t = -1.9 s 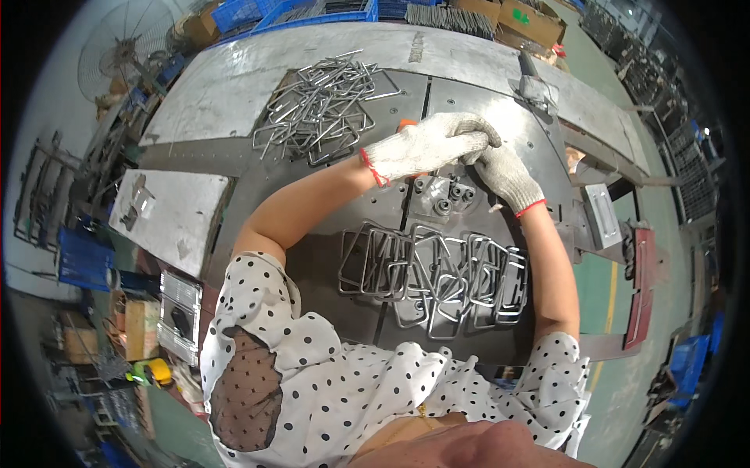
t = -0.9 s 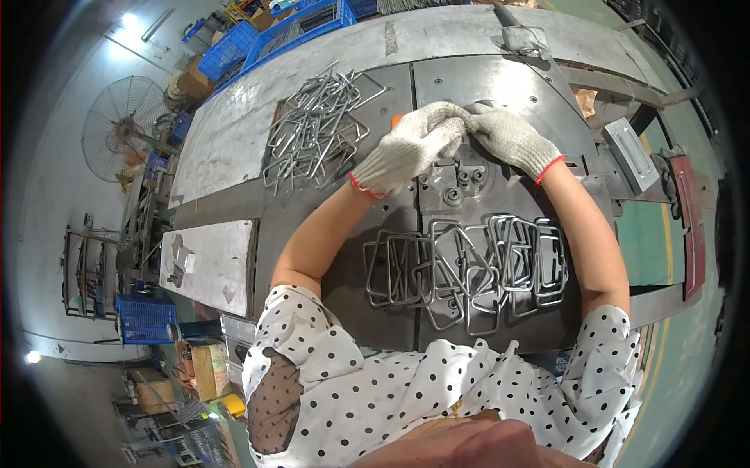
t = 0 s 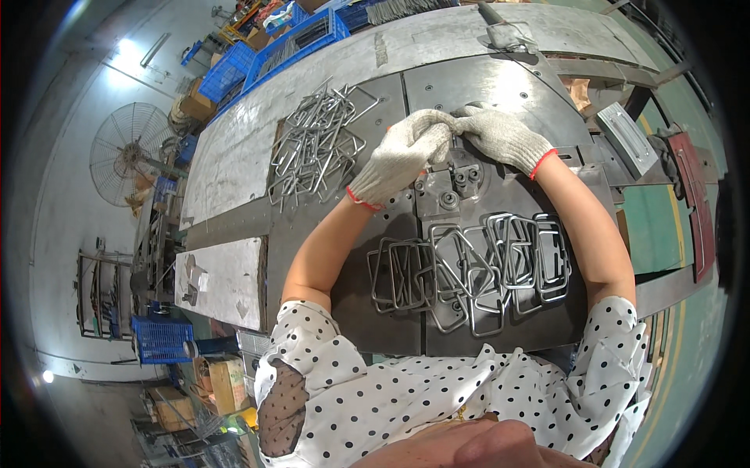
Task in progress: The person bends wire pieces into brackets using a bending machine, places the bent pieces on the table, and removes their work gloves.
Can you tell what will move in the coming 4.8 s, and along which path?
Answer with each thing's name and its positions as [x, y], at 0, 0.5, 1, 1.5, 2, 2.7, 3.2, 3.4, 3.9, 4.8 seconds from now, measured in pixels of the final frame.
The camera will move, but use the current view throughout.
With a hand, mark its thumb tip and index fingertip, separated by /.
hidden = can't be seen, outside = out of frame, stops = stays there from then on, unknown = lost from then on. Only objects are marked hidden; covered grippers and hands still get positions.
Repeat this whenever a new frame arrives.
bent steel wire piece: [451, 167] [452, 165] [451, 159] [420, 159] hidden hidden hidden hidden hidden hidden
U-shaped steel wire piece: hidden hidden hidden hidden hidden hidden [309, 88] [321, 86] [336, 86] [407, 102]
left hand: [442, 132]/[452, 131] [442, 129]/[454, 127] [442, 131]/[452, 128] [425, 117]/[434, 113] [345, 145]/[330, 142] [306, 107]/[297, 111] [295, 99]/[290, 104] [300, 96]/[293, 107] [309, 101]/[302, 97] [381, 110]/[386, 114]
right hand: [467, 134]/[448, 124] [467, 135]/[449, 123] [467, 132]/[450, 122] [469, 134]/[450, 121] [475, 131]/[455, 120] [473, 133]/[455, 121] [468, 137]/[454, 122] [476, 132]/[458, 120] [413, 133]/[444, 124] [479, 153]/[484, 129]

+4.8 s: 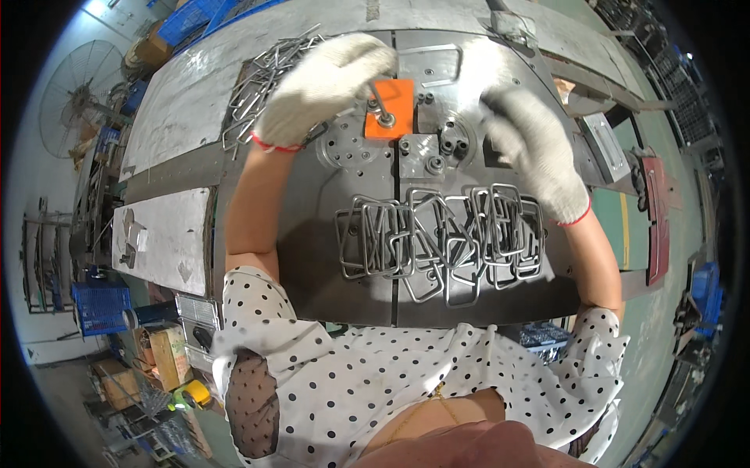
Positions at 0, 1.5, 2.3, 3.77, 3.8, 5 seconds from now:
U-shaped steel wire piece: [416, 56] hidden hidden hidden hidden [250, 243]
left hand: [388, 57]/[387, 64] [450, 89]/[462, 88] [463, 99]/[471, 98] [460, 102]/[468, 99] [459, 103]/[468, 100] [309, 230]/[307, 220]
right hand: [482, 124]/[488, 103] [464, 106]/[447, 95] [456, 103]/[448, 90] [462, 102]/[444, 88] [460, 103]/[444, 89] [396, 80]/[424, 79]

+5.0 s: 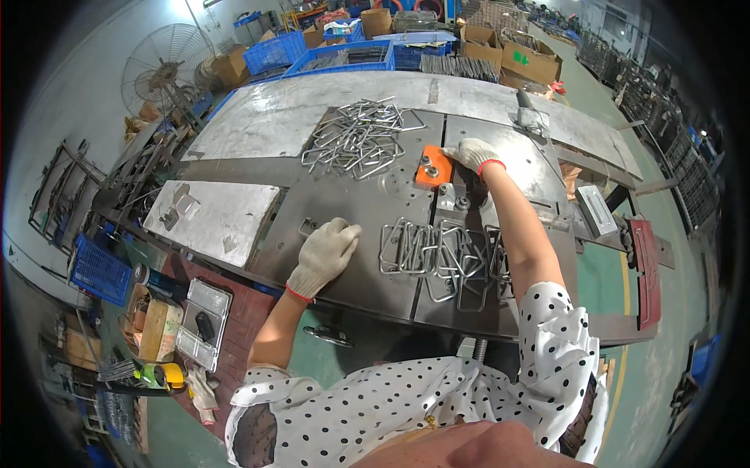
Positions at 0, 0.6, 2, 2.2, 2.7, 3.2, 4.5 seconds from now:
dirty white work glove with red cuff: hidden hidden [530, 268] [473, 214] [373, 253] [357, 297] [369, 296]
left hand: [356, 239]/[356, 232] [354, 238]/[356, 226] [530, 181]/[518, 177] [464, 134]/[449, 127] [282, 207]/[299, 197] [318, 238]/[327, 238] [338, 244]/[343, 241]
right hand: [441, 152]/[461, 156] [444, 148]/[460, 155] [562, 227]/[530, 194] [531, 269]/[499, 243] [546, 377]/[536, 357] [494, 401]/[488, 404] [568, 453]/outside

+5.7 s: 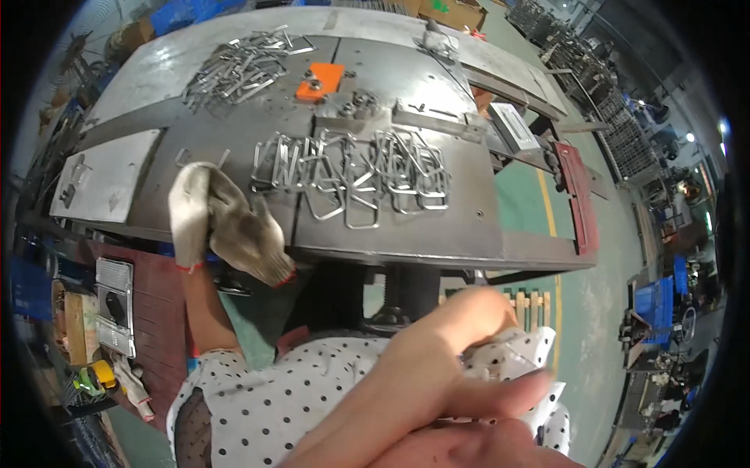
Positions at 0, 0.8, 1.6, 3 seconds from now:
right hand: [585, 432]/outside [466, 404]/[295, 457] [483, 435]/[313, 450] outside

